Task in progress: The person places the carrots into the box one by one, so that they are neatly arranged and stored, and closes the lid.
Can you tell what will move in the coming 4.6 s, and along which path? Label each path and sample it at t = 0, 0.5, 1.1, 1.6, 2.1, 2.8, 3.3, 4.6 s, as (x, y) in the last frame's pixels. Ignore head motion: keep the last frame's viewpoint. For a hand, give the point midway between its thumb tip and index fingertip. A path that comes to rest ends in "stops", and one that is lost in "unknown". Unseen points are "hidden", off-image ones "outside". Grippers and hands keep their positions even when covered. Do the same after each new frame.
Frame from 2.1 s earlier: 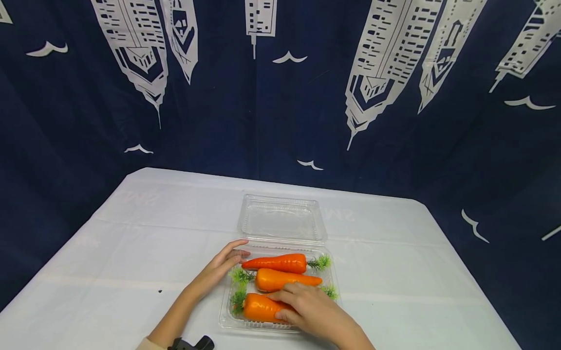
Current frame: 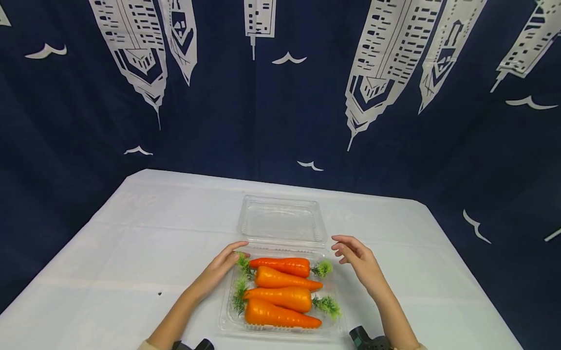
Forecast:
clear plastic clamshell box: (281, 263) (281, 263) (280, 263) (281, 259) (283, 254) (283, 261) (284, 274) (282, 291)
right hand: (340, 242) (337, 228) (322, 235) (323, 229) (328, 225) (334, 231) (337, 247) (330, 264)

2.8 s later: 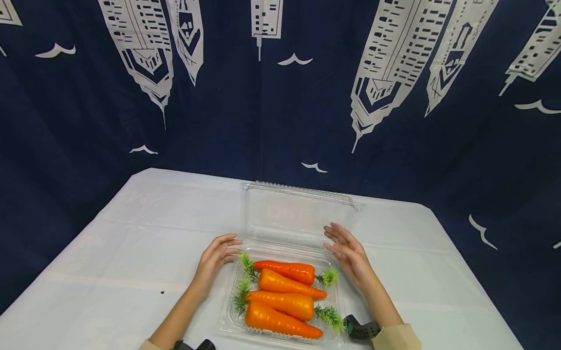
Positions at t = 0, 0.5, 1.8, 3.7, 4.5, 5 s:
clear plastic clamshell box: (286, 262) (287, 276) (285, 293) stops
left hand: (237, 239) (236, 238) (255, 251) (245, 257) (234, 301) (233, 315)
right hand: (338, 234) (341, 250) (333, 266) unknown

